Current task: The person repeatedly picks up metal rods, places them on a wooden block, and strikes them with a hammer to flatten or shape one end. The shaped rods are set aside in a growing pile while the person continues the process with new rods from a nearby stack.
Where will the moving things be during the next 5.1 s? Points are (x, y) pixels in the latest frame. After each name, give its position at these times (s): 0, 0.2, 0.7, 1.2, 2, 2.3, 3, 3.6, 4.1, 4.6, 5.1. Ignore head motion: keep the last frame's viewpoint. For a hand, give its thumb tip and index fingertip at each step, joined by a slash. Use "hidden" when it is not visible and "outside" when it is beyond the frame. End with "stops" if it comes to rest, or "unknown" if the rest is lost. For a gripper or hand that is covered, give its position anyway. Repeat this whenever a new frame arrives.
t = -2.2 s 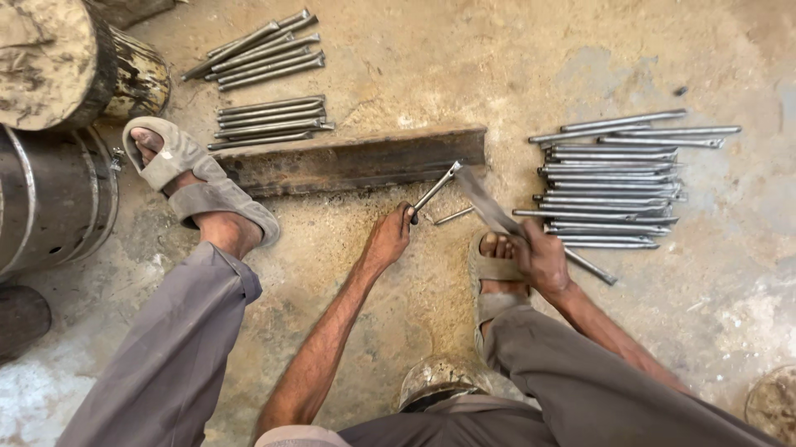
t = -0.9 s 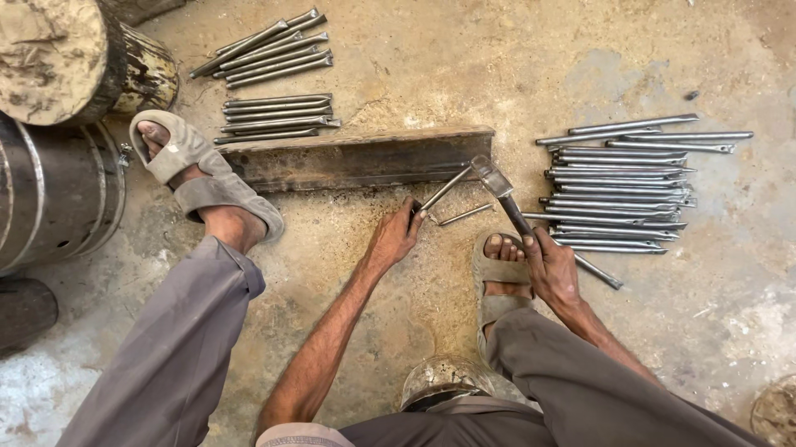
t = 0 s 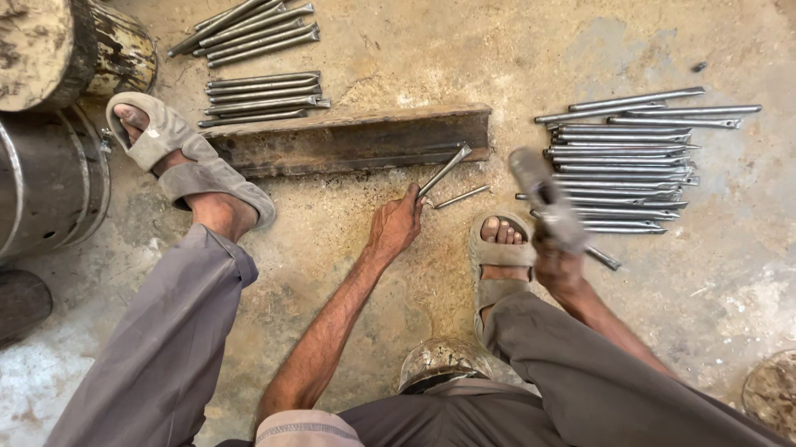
hammer: (551, 214) (489, 192) (520, 182) (515, 184) (524, 214) (509, 180) stops
steel rod with flattened end: (440, 174) (435, 177) (440, 168) (480, 162) hidden hidden hidden hidden hidden hidden hidden
steel rod with flattened end: hidden hidden hidden hidden hidden hidden (321, 37) (411, 147) stops
left hand: (420, 204)/(416, 187) (420, 201)/(415, 180) (424, 198)/(418, 187) (460, 189)/(470, 208) (548, 174)/(550, 148) (279, 78)/(282, 39) (306, 46)/(310, 38) (383, 154)/(414, 139) (392, 151)/(415, 141) (409, 151)/(406, 136) (425, 156)/(417, 141)
right hand: (540, 225)/(528, 222) (519, 222)/(522, 227) (535, 214)/(528, 227) (526, 217)/(535, 216) (528, 225)/(538, 222) (523, 218)/(534, 217) stops

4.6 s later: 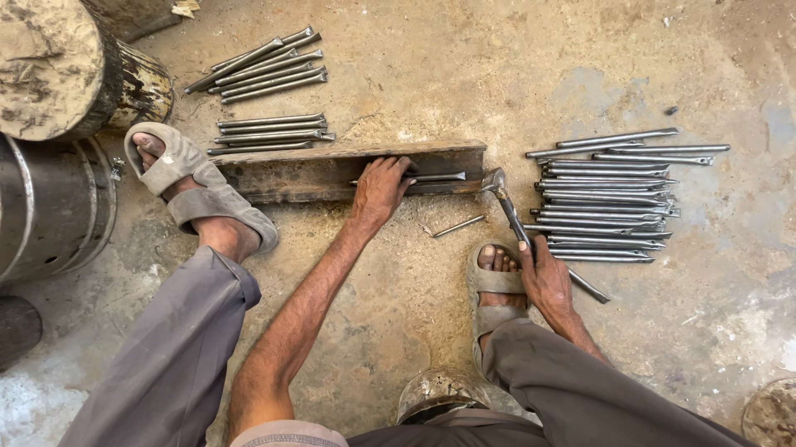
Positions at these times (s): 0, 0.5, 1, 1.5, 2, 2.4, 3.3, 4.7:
short metal punch: (459, 225) (459, 225) (465, 225) (439, 190) (449, 174) (454, 174) stops
left hand: (410, 182)/(407, 168) (425, 187)/(418, 174) (447, 235)/(456, 213) (437, 198)/(439, 188) (445, 181)/(447, 165) (446, 182)/(449, 158) (448, 179)/(448, 160) (444, 185)/(454, 158)

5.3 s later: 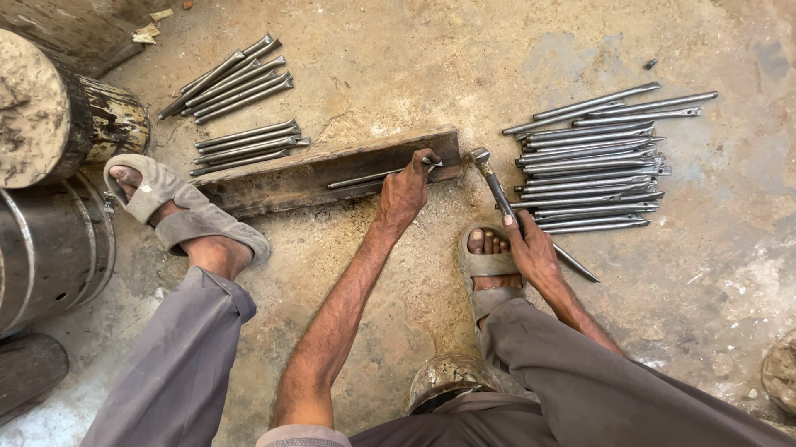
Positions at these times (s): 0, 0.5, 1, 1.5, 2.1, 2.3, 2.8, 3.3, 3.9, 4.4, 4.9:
hammer: (496, 190) (499, 187) (517, 195) (543, 204) (490, 195) (519, 190) (561, 194) (489, 187) (535, 203) (512, 203) (484, 201)
short metal punch: (428, 161) (438, 166) (436, 161) (437, 160) (433, 158) (440, 157) (441, 158) (428, 167) (411, 178) (431, 164) (434, 167)
left hand: (426, 170)/(411, 148) (422, 174)/(440, 153) (424, 174)/(439, 153) (425, 170)/(439, 145) (426, 169)/(438, 137) (426, 169)/(442, 140) (425, 168)/(441, 141) (430, 172)/(441, 150) (414, 183)/(411, 170) (426, 168)/(431, 154) (423, 174)/(435, 151)
right hand: (508, 219)/(512, 226) (514, 213)/(513, 224) (536, 237)/(533, 253) (545, 245)/(537, 245) (515, 224)/(516, 222) (533, 228)/(532, 237) (558, 229)/(540, 221) (513, 225)/(519, 227) (552, 238)/(541, 264) (531, 239)/(528, 264) (511, 232)/(513, 241)

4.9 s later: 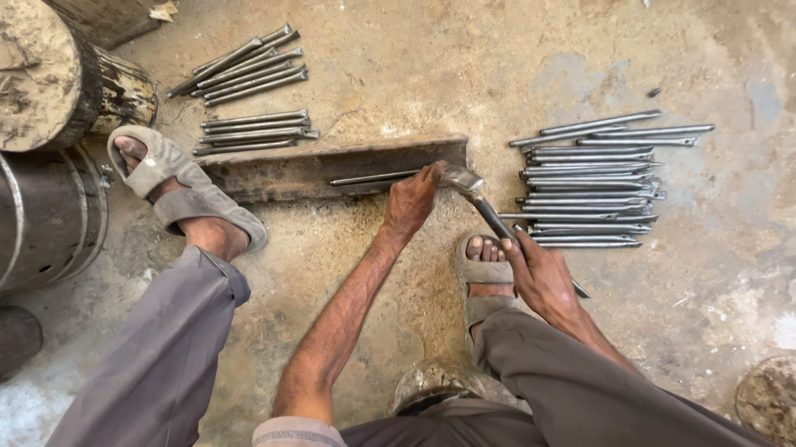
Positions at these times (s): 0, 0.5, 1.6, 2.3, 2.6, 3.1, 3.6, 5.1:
hammer: (485, 209) (486, 198) (519, 222) (498, 217) (479, 210) (488, 191) (500, 200) (484, 208)
steel rod with flattened end: (389, 176) (389, 176) (387, 174) (417, 193) (416, 198) (420, 191) (419, 194) (415, 201)
short metal punch: (438, 171) hidden (433, 213) stops
left hand: (426, 178)/(440, 156) (428, 173)/(438, 156) (376, 182)/(366, 161) (391, 214)/(390, 211) (393, 219)/(394, 226) (399, 213)/(400, 218) (400, 216)/(400, 217) (404, 228)/(400, 222)
right hand: (509, 241)/(509, 251) (512, 242)/(515, 240) (535, 260)/(527, 283) (519, 253)/(516, 247) (502, 240)/(503, 247) (513, 230)/(512, 246) (508, 231)/(503, 234) (506, 237)/(501, 241)

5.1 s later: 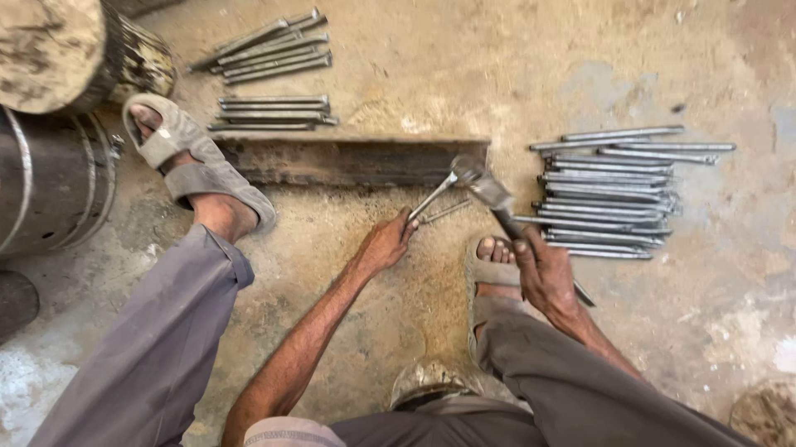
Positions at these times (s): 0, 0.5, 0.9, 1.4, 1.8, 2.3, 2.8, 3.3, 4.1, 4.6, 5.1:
hammer: (500, 211) (515, 215) (501, 220) (517, 206) (515, 214) (502, 208) (506, 208) stops
steel rod with flattened end: (430, 199) (432, 198) (431, 196) (443, 196) (485, 194) (603, 201) hidden hidden hidden hidden hidden
steel rod with flattened end: hidden hidden hidden hidden hidden hidden hidden hidden (275, 67) (412, 164) (411, 169)
left hand: (415, 225)/(411, 219) (416, 224)/(411, 218) (417, 223)/(412, 213) (430, 221)/(436, 238) (467, 215)/(479, 230) (583, 199)/(603, 180) (596, 212)/(608, 178) (284, 100)/(288, 67) (271, 78)/(280, 65) (423, 171)/(427, 157) (413, 178)/(418, 164)
right hand: (520, 242)/(514, 245) (522, 238)/(518, 242) (513, 237)/(511, 240) (526, 241)/(522, 253) (521, 245)/(533, 240) (514, 259)/(522, 253) (517, 253)/(525, 243) (514, 246)/(524, 244) (516, 244)/(524, 244) (517, 245)/(527, 241) (519, 244)/(516, 251)

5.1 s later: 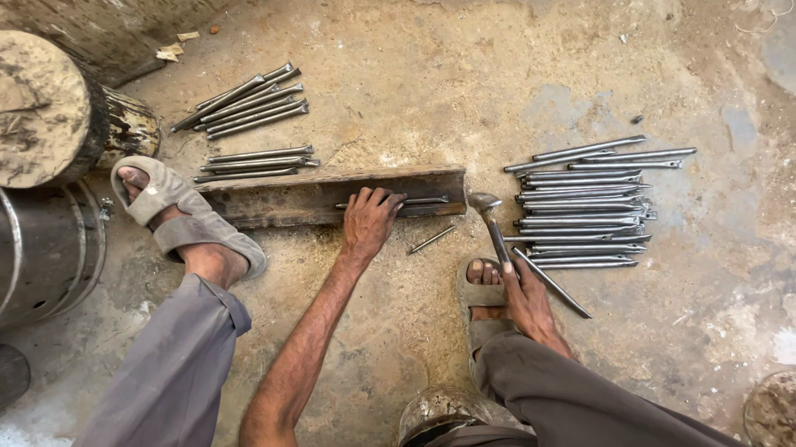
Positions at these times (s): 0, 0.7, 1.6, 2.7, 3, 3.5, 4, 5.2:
hammer: (494, 230) (454, 158) (497, 249) (485, 245) stops
steel rod with flattened end: (394, 202) (391, 164) stops
short metal punch: (432, 240) (432, 240) (432, 240) (445, 231) (443, 233) (412, 149) (424, 142) (431, 145)
rusty steel rail anvil: (330, 199) (334, 171) stops
left hand: (397, 210)/(400, 197) (415, 179)/(399, 155) (402, 166)/(389, 148) (436, 234)/(431, 213) (436, 242)/(432, 219) (409, 159)/(410, 144) (424, 155)/(410, 124) (428, 151)/(424, 122)
right hand: (507, 264)/(505, 271) (468, 184)/(472, 196) (512, 284)/(507, 295) (503, 274)/(497, 282) (502, 276)/(496, 285) (504, 278)/(496, 281) (505, 281)/(498, 284) (502, 282)/(497, 289)

